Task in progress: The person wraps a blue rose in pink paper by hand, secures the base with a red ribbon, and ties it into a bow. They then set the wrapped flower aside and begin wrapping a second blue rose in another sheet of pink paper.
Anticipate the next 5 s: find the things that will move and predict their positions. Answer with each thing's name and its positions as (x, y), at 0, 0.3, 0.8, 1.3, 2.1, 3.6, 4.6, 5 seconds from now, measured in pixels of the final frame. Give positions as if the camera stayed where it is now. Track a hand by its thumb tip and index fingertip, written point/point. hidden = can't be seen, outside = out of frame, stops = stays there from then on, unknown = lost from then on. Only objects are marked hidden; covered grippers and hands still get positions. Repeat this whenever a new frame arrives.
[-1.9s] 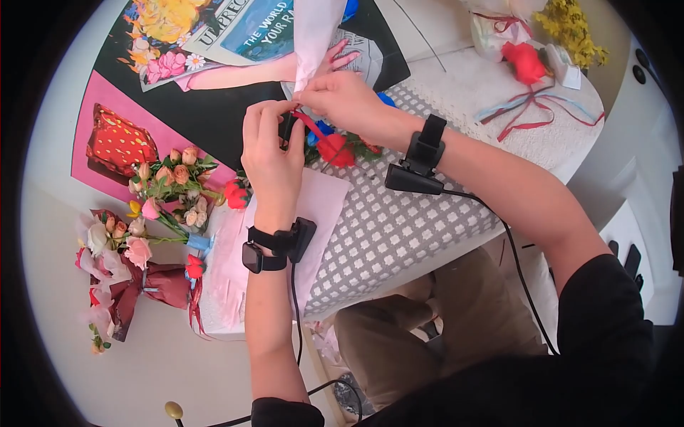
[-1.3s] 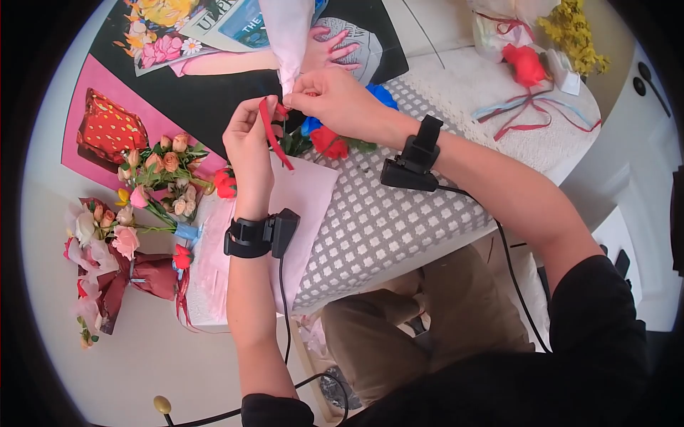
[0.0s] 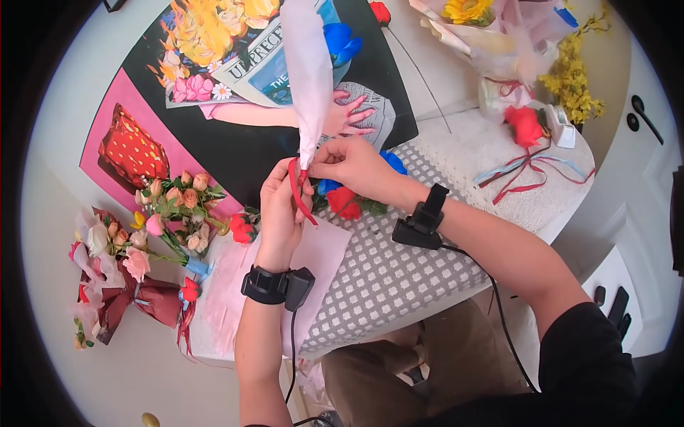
blue rose wrapped in pink paper: (310, 69) (313, 70) (295, 79) (303, 77) (301, 71) (317, 75) (314, 75) (327, 74)
left hand: (292, 164)/(304, 164) (296, 168)/(305, 163) (291, 166)/(297, 166) (290, 165)/(301, 165) (288, 163)/(289, 160) (289, 161)/(302, 167) stops
right hand: (310, 170)/(315, 172) (316, 163)/(323, 161) (306, 171)/(304, 173) (309, 171)/(308, 172) (304, 168)/(298, 160) (307, 166)/(303, 163) (302, 168)/(301, 152) (309, 164)/(301, 154)

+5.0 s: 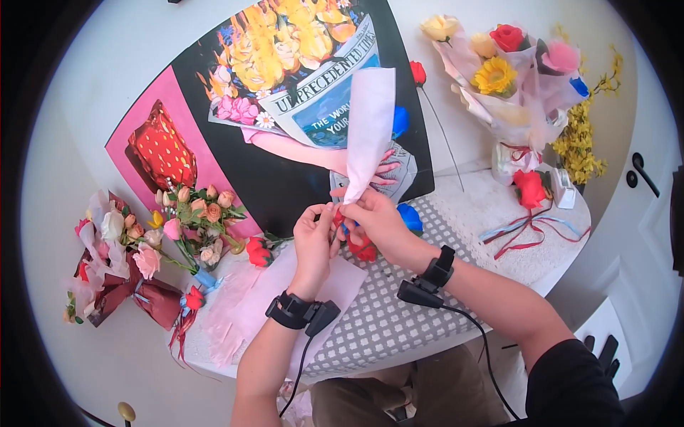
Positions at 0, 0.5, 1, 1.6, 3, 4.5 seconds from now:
blue rose wrapped in pink paper: (369, 128) (372, 132) (336, 124) (340, 111) (351, 132) (350, 123)
left hand: (328, 203)/(333, 210) (330, 204)/(335, 210) (317, 199)/(321, 206) (307, 194)/(312, 202) (332, 203)/(341, 213) (328, 205)/(334, 211)
right hand: (344, 207)/(335, 196) (339, 217)/(331, 203) (348, 209)/(339, 210) (352, 221)/(349, 233) (355, 201)/(358, 197) (338, 210)/(335, 203)

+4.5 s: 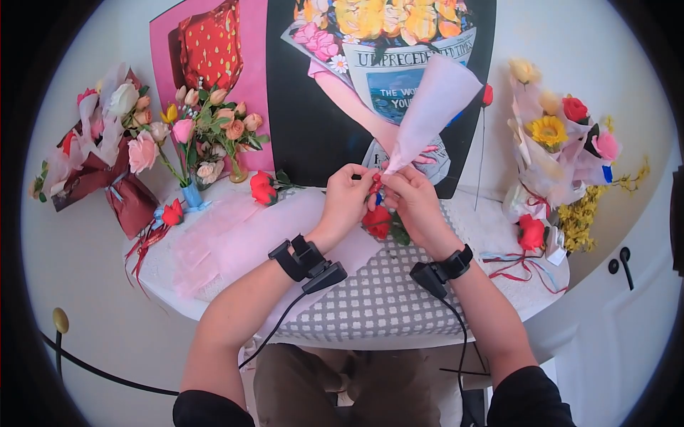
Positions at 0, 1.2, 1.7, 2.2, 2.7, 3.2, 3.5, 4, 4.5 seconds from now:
blue rose wrapped in pink paper: (431, 107) (461, 135) (446, 140) (431, 96) (464, 152) (468, 169) (473, 176) (477, 175) (468, 165)
red ribbon: (376, 183) (375, 191) (375, 183) (365, 171) (383, 182) (393, 183) (396, 174) (398, 172) (393, 179)
left hand: (374, 168)/(374, 176) (375, 172)/(363, 171) (371, 166)/(358, 166) (363, 157)/(350, 158) (375, 168)/(361, 164) (390, 179)/(374, 169) (395, 185)/(385, 174) (366, 152)/(368, 147) (376, 173)/(389, 176)
right hand: (387, 176)/(382, 169) (380, 184)/(373, 167) (387, 186)/(377, 179) (383, 185)/(377, 178) (393, 169)/(389, 179) (399, 168)/(393, 176) (409, 164)/(402, 170) (418, 157)/(409, 168) (410, 161)/(407, 177)

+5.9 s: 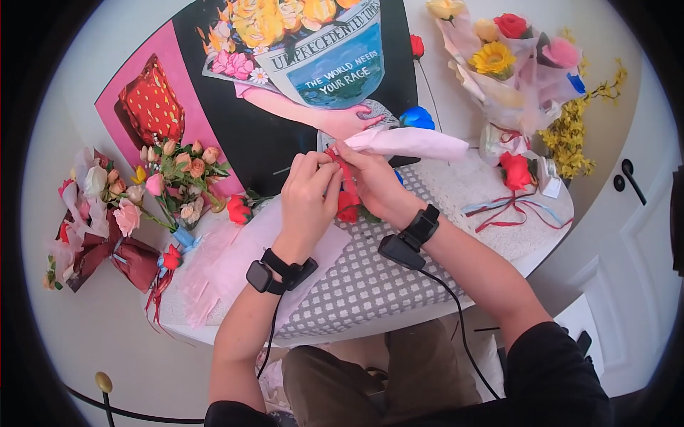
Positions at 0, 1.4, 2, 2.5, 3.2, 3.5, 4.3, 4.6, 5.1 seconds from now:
blue rose wrapped in pink paper: (408, 142) (414, 133) (398, 131) (398, 116) (412, 135) (425, 155) (447, 190) (450, 188) (457, 209)
red ribbon: (337, 162) (332, 153) (324, 152) (320, 153) (360, 199) (395, 225) (388, 235) (391, 232) (391, 226)
left hand: (337, 172)/(335, 168) (317, 164)/(325, 149) (320, 163)/(330, 148) (316, 159)/(326, 151) (366, 210)/(369, 204) (384, 235)/(388, 222) (376, 229)/(375, 225) (382, 225)/(379, 222) (382, 218)/(379, 214)
right hand: (343, 140)/(335, 147) (345, 148)/(335, 150) (341, 144)/(333, 152) (335, 157)/(334, 163) (380, 208)/(381, 216) (400, 221)/(403, 230) (408, 250)/(406, 252) (413, 250)/(410, 251) (415, 251)/(414, 254)

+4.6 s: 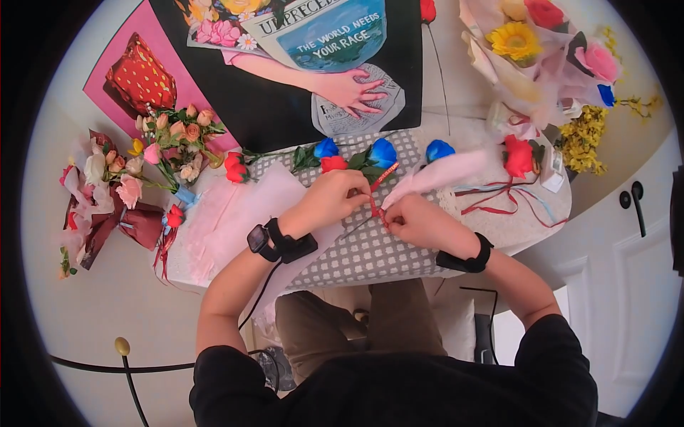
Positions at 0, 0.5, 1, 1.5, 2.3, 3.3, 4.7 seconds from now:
blue rose wrapped in pink paper: (440, 171) (444, 193) (449, 175) (448, 129) (444, 82) (433, 47) (453, 83)
red ribbon: (375, 207) (376, 202) (375, 186) (337, 147) (344, 151) (338, 126) (351, 125)
pink wrapping paper sheet: (262, 208) (262, 208) (262, 208) (262, 208) (262, 208) (262, 208) (239, 206)
left hand: (367, 200)/(364, 196) (367, 195)/(364, 190) (353, 165)/(352, 162) (296, 135)/(300, 137) (329, 148)/(329, 155) (102, 122)/(133, 132) (204, 195)/(196, 182)
right hand: (394, 227)/(392, 226) (396, 228)/(396, 230) (395, 213)/(395, 214) (389, 180)/(386, 180) (372, 130)/(362, 125) (366, 88)/(362, 85) (379, 102)/(376, 101)

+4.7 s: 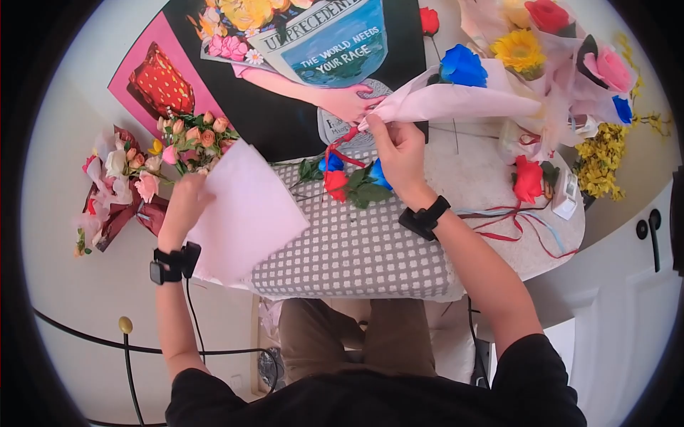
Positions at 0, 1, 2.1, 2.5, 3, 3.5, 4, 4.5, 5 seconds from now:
blue rose wrapped in pink paper: (449, 99) (441, 91) (404, 82) (412, 89) (397, 84) (407, 91) (432, 92) (396, 57) (360, 54)
red ribbon: (342, 143) (351, 161) (348, 158) (321, 159) (334, 148) (335, 192) (346, 193) (337, 190) (341, 184)
left hand: (211, 198)/(204, 186) (350, 141)/(353, 123) (347, 165)/(353, 156) (324, 145)/(350, 141) (311, 127)/(323, 129) (347, 152)/(347, 148) (356, 161)/(356, 160) (334, 140)/(346, 139) (345, 145)/(347, 139)
right hand: (370, 119)/(369, 119) (363, 121)/(362, 121) (364, 126)/(361, 131) (370, 116)/(368, 124) (364, 132)/(363, 134) (363, 122)/(361, 125) (391, 112)/(387, 118) (381, 115)/(376, 119) (358, 127)/(362, 130)

